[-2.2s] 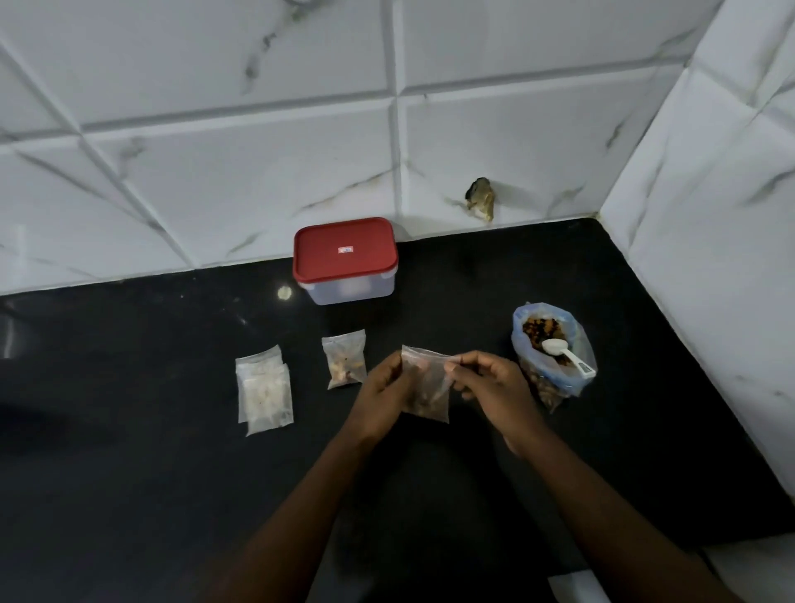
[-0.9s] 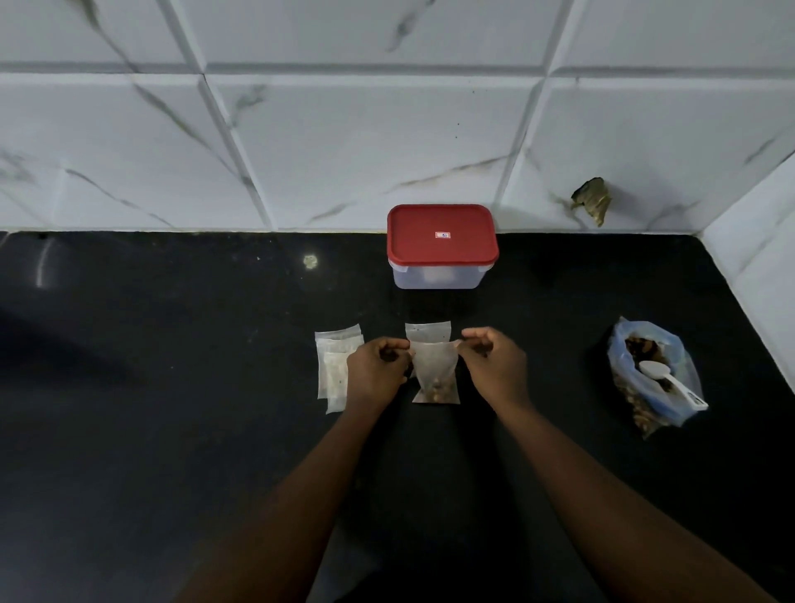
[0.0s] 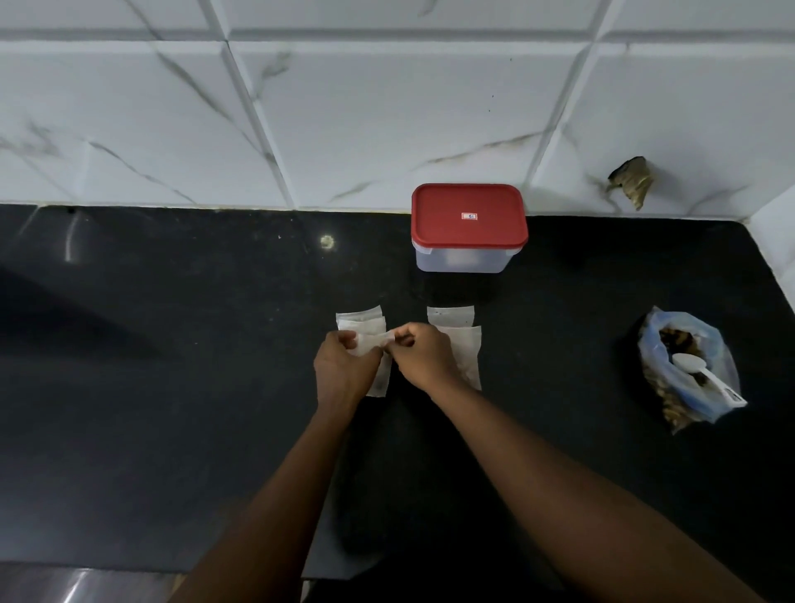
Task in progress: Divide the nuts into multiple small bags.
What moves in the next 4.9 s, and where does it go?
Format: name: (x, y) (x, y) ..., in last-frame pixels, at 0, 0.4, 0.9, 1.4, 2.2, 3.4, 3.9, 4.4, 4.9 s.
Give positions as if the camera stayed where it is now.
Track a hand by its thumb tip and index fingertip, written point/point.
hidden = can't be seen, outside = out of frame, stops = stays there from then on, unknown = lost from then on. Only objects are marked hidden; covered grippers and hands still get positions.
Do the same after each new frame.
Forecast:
small clear zip bag: (375, 358) (427, 348) (510, 367) (564, 384) (640, 397) (641, 367) (625, 357) stops
white plastic measuring spoon: (706, 374) (706, 374) (706, 374) (706, 374) (706, 374) (708, 368) (684, 378) (697, 348) (680, 357)
left hand: (379, 345)/(352, 332) (451, 355)/(417, 306) (539, 396)/(528, 324) (606, 419)/(592, 341) (694, 420)/(680, 378) (705, 385)/(678, 352) (687, 374)/(655, 335) (683, 370)/(661, 329) (678, 371)/(659, 330)
right hand: (388, 340)/(390, 333) (444, 342)/(443, 332) (540, 365)/(534, 362) (589, 382)/(590, 370) (665, 390)/(672, 374) (724, 363)/(748, 354) (720, 398)/(734, 398) (729, 362)/(735, 350) (716, 367)/(713, 357)

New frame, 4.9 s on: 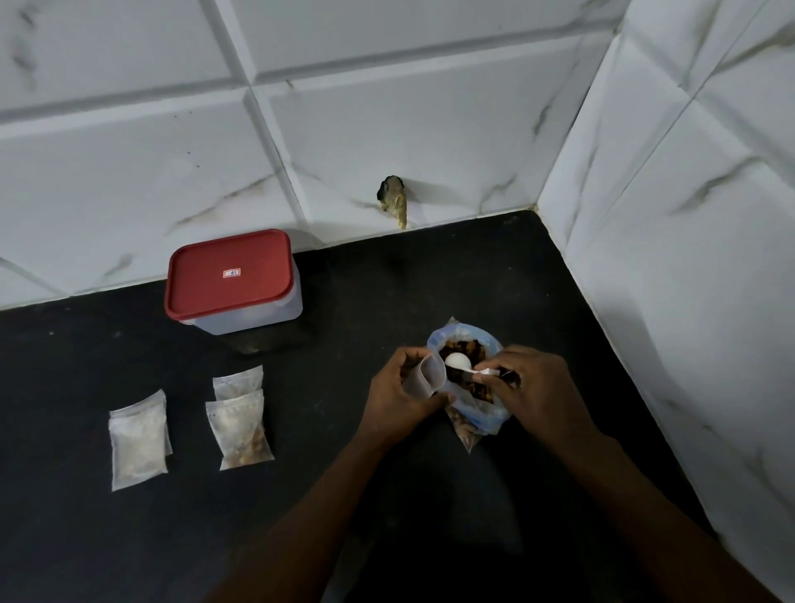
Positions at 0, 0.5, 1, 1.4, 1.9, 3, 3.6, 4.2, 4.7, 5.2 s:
white plastic measuring spoon: (472, 368) (473, 364) (473, 380) (471, 379) (479, 367) (446, 383) (497, 356) (465, 375) (474, 371) (461, 378)
left hand: (451, 393)/(431, 352) (447, 395)/(429, 354) (446, 399)/(430, 358) (444, 399)/(428, 359) (445, 396)/(423, 351) (446, 395)/(430, 359) (442, 394)/(422, 358) (444, 401)/(420, 363) (441, 404)/(424, 367) (441, 407)/(427, 369)
right hand: (482, 380)/(478, 370) (490, 369)/(487, 361) (483, 381)/(483, 375) (486, 378)/(486, 376) (502, 377)/(498, 377) (469, 405)/(471, 390) (510, 374)/(514, 362) (477, 386)/(469, 376) (483, 383)/(478, 371) (467, 384)/(463, 374)

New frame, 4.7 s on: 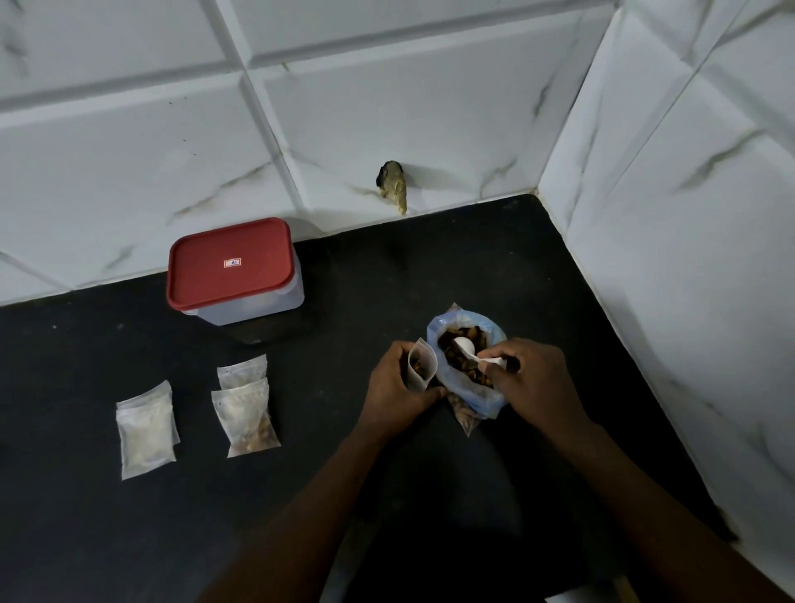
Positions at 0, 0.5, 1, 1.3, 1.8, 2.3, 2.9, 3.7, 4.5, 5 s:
small clear zip bag: (421, 367) (424, 369) (421, 368) (419, 365) (426, 360) (427, 364) (422, 366) (417, 368) (419, 380) (409, 393)
white plastic measuring spoon: (477, 356) (464, 362) (469, 358) (480, 353) (477, 334) (447, 366) (468, 348) (464, 359) (446, 372) (488, 359)
left hand: (444, 388)/(426, 352) (445, 391)/(429, 354) (438, 392)/(429, 354) (442, 387)/(425, 350) (453, 378)/(432, 339) (449, 378)/(439, 354) (447, 382)/(438, 352) (447, 388)/(428, 354) (449, 390)/(431, 360) (446, 409)/(425, 378)
right hand: (486, 367)/(481, 355) (470, 368)/(466, 358) (487, 362)/(480, 355) (502, 362)/(493, 356) (507, 344)/(492, 340) (466, 381)/(459, 364) (489, 367)/(490, 352) (477, 362)/(473, 356) (465, 384)/(461, 370) (503, 381)/(504, 365)

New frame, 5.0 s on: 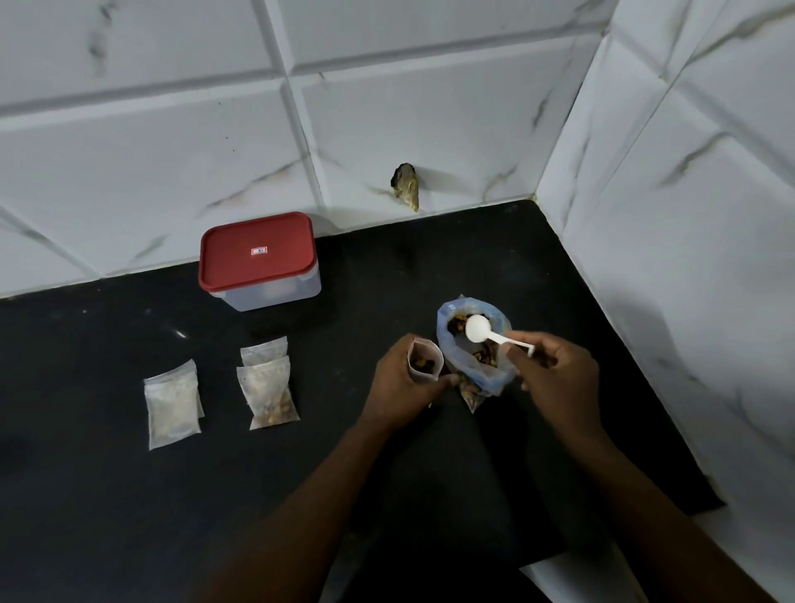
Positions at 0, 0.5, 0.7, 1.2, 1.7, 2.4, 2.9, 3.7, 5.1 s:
small clear zip bag: (425, 362) (399, 376) (380, 386) (315, 422) (287, 427) (276, 427) (267, 418) stops
small clear zip bag: (173, 409) (173, 409) (173, 409) (173, 409) (173, 409) (173, 409) (173, 409) (171, 400) (237, 394)
left hand: (457, 379)/(438, 353) (434, 408)/(400, 361) (412, 414)/(374, 369) (290, 404)/(310, 406) (254, 407)/(275, 420) (234, 412)/(255, 430) (231, 402)/(237, 406) (192, 403)/(182, 392) (241, 423)/(201, 372)
right hand: (509, 353)/(509, 339) (415, 383)/(425, 355) (390, 398)/(396, 368) (333, 408)/(330, 398) (297, 406)/(290, 404) (275, 401)/(276, 401) (266, 395)/(277, 390) (235, 390)/(232, 385) (234, 379)/(232, 369)

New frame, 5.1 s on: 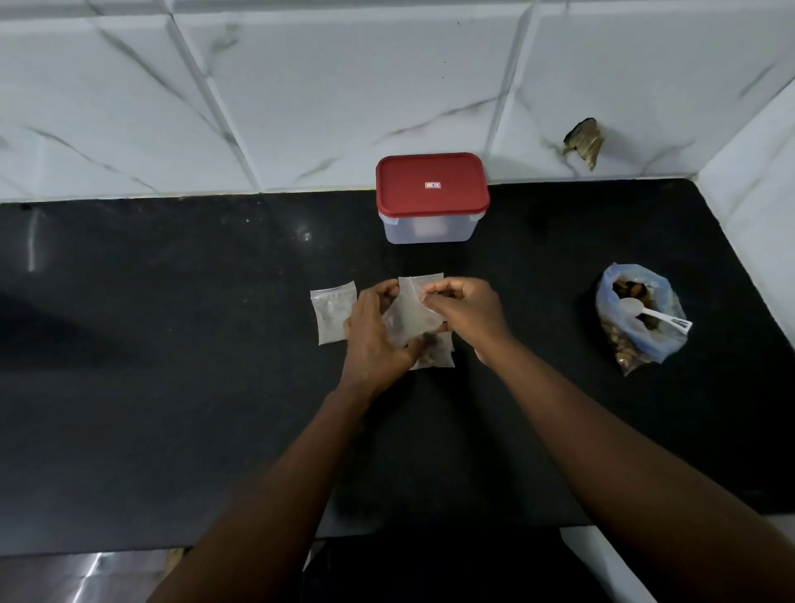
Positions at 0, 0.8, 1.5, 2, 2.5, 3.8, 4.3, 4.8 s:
small clear zip bag: (411, 315) (525, 323) (617, 321) (622, 318) (597, 309) (622, 310) (615, 312) (607, 313)
white plastic measuring spoon: (650, 313) (650, 313) (650, 313) (641, 314) (632, 315) (628, 303) stops
left hand: (433, 338)/(398, 286) (557, 346)/(541, 288) (654, 344)/(649, 291) (656, 338)/(648, 299) (629, 327)/(609, 295) (654, 327)/(635, 283) (645, 327)/(629, 285) (624, 331)/(619, 286)
right hand: (424, 299)/(422, 289) (536, 319)/(538, 299) (628, 313)/(627, 295) (641, 313)/(644, 302) (681, 302)/(693, 292) (649, 317)/(655, 313) (664, 308)/(670, 299) (666, 307)/(671, 298)

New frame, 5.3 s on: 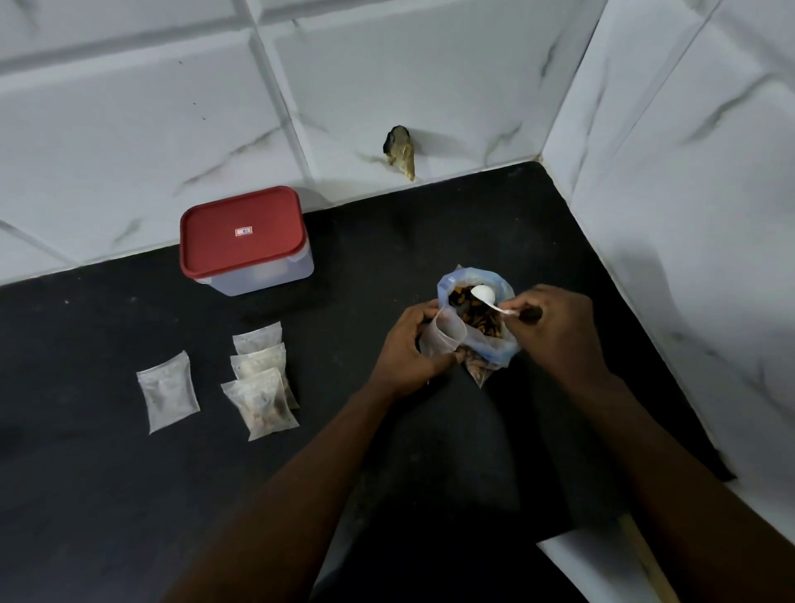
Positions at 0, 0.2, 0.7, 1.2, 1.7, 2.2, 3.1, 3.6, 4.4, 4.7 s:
small clear zip bag: (442, 333) (444, 332) (443, 334) (438, 342) (438, 345) (439, 343) (431, 333) (431, 334) (432, 339) (429, 343)
white plastic measuring spoon: (493, 303) (493, 301) (496, 304) (494, 300) (484, 316) (476, 321) (486, 304) (465, 331) (469, 337) (502, 310)
left hand: (459, 350)/(445, 302) (464, 348)/(448, 300) (457, 353)/(444, 304) (456, 360)/(442, 316) (454, 365)/(443, 331) (453, 362)/(446, 329) (450, 353)/(434, 313) (459, 352)/(443, 316) (454, 361)/(446, 325) (448, 362)/(439, 329)
right hand: (506, 318)/(508, 308) (497, 313)/(500, 306) (506, 317)/(506, 309) (506, 309)/(505, 303) (497, 322)/(498, 310) (498, 325)/(496, 317) (518, 317)/(513, 311) (498, 340)/(495, 325) (502, 360)/(503, 342) (526, 330)/(531, 315)

